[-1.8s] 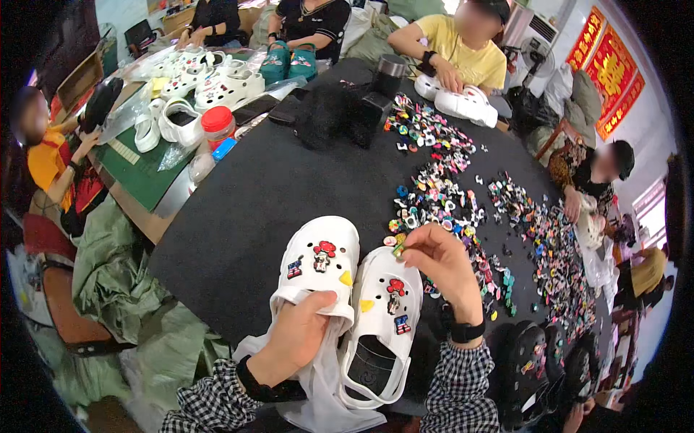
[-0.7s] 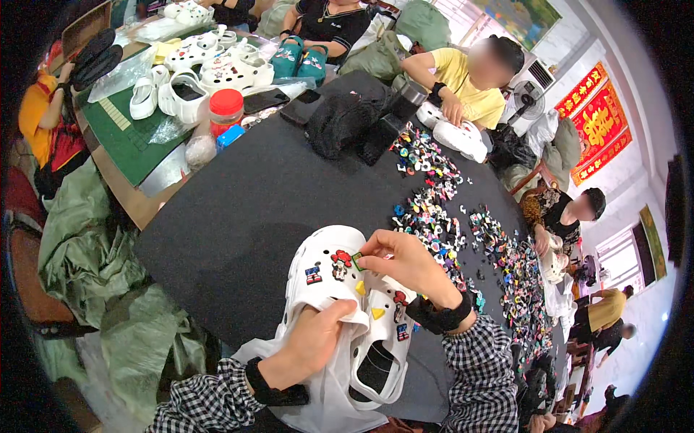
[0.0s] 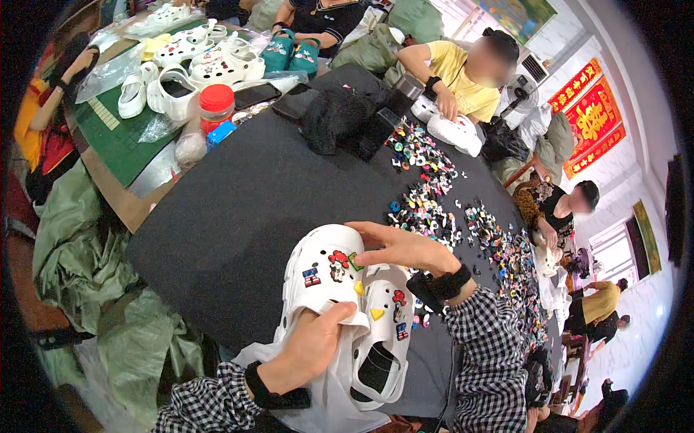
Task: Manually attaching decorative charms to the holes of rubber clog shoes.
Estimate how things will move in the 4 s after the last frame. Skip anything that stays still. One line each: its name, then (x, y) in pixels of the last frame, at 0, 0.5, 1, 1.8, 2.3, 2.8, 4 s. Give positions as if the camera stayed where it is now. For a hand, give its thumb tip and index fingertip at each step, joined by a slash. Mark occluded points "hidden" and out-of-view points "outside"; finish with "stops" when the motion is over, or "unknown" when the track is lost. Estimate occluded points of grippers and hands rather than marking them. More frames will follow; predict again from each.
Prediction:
black-and-white figure charm: (337, 272) (337, 272) (337, 272) hidden hidden (450, 263) hidden
left hand: (353, 307)/(350, 279) (352, 307)/(347, 280) (349, 303)/(355, 287) (343, 301)/(345, 290) (359, 308)/(354, 294) (335, 297)/(333, 278) (347, 305)/(346, 287)
right hand: (354, 261)/(347, 231) (352, 264)/(348, 224) (357, 259)/(357, 248) (339, 278)/(339, 258) (344, 289)/(347, 271) (448, 264)/(446, 259) (350, 271)/(342, 258)

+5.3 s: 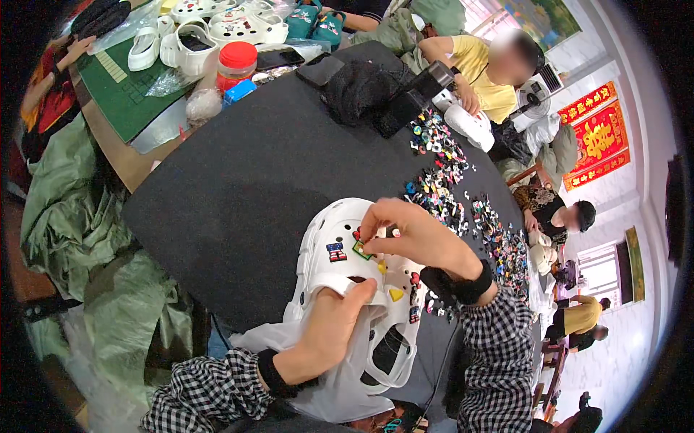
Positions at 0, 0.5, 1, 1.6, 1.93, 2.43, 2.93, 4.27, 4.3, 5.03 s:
red cartoon charm: (359, 235) (359, 235) (359, 235) (359, 235) (368, 237) (371, 239) (458, 250) (432, 316) (431, 316) hidden
left hand: (371, 288)/(372, 272) (369, 287)/(374, 278) (366, 287)/(372, 280) (366, 284)/(371, 278) (361, 285)/(363, 273) (358, 285)/(359, 267) (354, 280)/(353, 259) (338, 277)/(333, 254) (338, 276)/(333, 254) (349, 279)/(344, 257)
right hand: (369, 249)/(364, 237) (363, 255)/(350, 197) (361, 259)/(342, 202) (389, 233)/(359, 211) (376, 245)/(362, 230) (367, 242)/(368, 232) (453, 253)/(460, 245) (438, 318)/(439, 311) (437, 315)/(438, 309) (437, 292)/(436, 280)

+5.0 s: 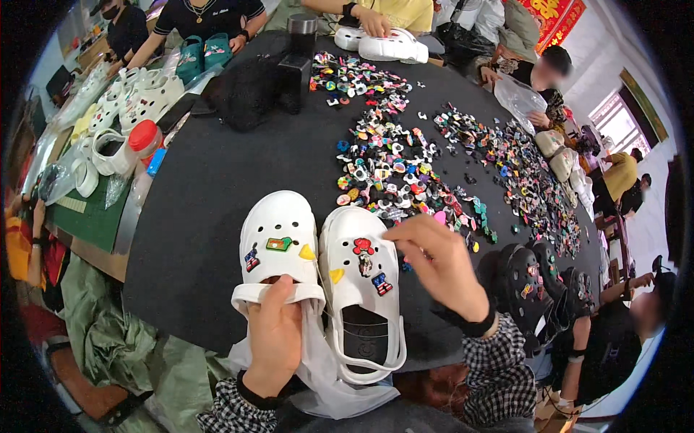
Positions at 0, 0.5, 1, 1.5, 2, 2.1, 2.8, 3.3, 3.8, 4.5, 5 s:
black-and-white figure charm: (365, 264) (366, 265) (366, 265) (367, 266) (371, 273) (369, 272) (364, 267) (364, 269) (363, 274) (379, 251) hidden
left hand: (284, 279)/(280, 258) (302, 272)/(315, 266) (299, 269)/(308, 256) (289, 278)/(292, 260) (284, 280)/(283, 258) (286, 282)/(284, 259) (370, 355)/(364, 311) (367, 311)/(366, 287) (350, 288)/(369, 294) (347, 288)/(368, 276) (347, 284)/(362, 267)
right hand: (404, 246)/(392, 235) (385, 255)/(366, 240) (382, 250)/(373, 241) (369, 248)/(371, 241) (368, 245)/(371, 240) (370, 245)/(374, 240) (377, 261)/(367, 250) (372, 268)/(361, 255) (369, 273)/(371, 263) (393, 244)/(378, 242) (366, 255)/(358, 246)

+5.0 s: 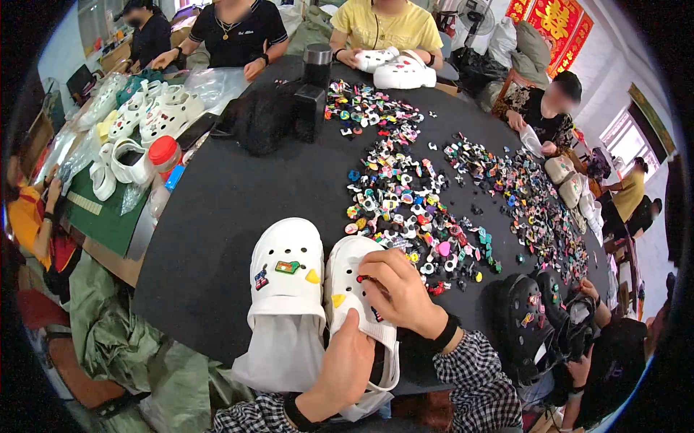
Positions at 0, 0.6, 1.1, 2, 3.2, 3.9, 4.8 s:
left hand: (351, 307)/(366, 292) (339, 324)/(358, 316) (336, 313)/(355, 310) (333, 312)/(353, 292) (322, 312)/(327, 335) (330, 314)/(349, 296) (346, 314)/(362, 304)
right hand: (370, 281)/(363, 272) (342, 274)/(363, 276) (437, 238)/(441, 263) (416, 269)/(424, 267) (424, 271)/(423, 264) (438, 245)/(436, 240) (422, 202)/(418, 191)

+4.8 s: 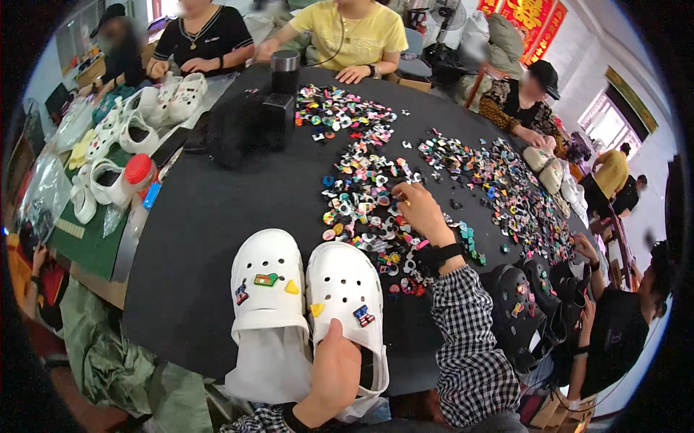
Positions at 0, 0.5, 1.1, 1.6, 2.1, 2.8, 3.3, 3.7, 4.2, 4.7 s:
left hand: (331, 322)/(347, 310) (334, 328)/(346, 322) (325, 332)/(322, 347) (342, 331)/(365, 331) (321, 335)/(336, 342) (325, 327)/(344, 314) unknown
right hand: (400, 202)/(395, 191) (402, 206)/(402, 198) (412, 197)/(413, 193) (418, 196)/(420, 191) (409, 197)/(405, 186) (380, 208)/(368, 197) (389, 205)/(380, 202) (374, 208)/(363, 202) (377, 205)/(370, 190) (389, 200)/(379, 192)

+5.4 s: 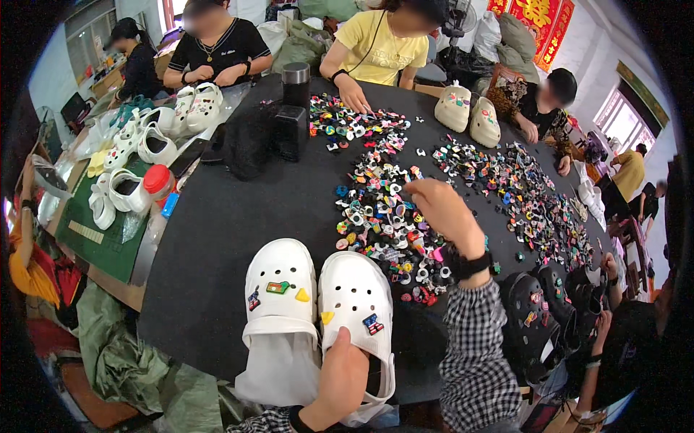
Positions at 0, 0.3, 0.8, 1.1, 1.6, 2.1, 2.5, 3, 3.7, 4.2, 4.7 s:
small yellow-green charm: hidden hidden hidden hidden (399, 174) (496, 218) (497, 248) (490, 249) (452, 232) (416, 217) (426, 215)
left hand: (337, 337)/(353, 332) (347, 329)/(364, 329) (351, 331)/(373, 323) (352, 334)/(373, 327) (352, 328)/(371, 324) (336, 326)/(356, 310) (331, 326)/(352, 304) (328, 328)/(348, 307) (330, 326)/(350, 305) (326, 328)/(343, 310) (321, 337)/(344, 327)
right hand: (417, 194)/(408, 189) (403, 174)/(386, 156) (400, 159)/(396, 159) (391, 168)/(393, 164) (396, 166)/(397, 164) (499, 214)/(495, 210) (498, 249)/(501, 244) (494, 251)/(492, 247) (480, 234)/(477, 228) (427, 216)/(415, 213) (430, 212)/(427, 208)

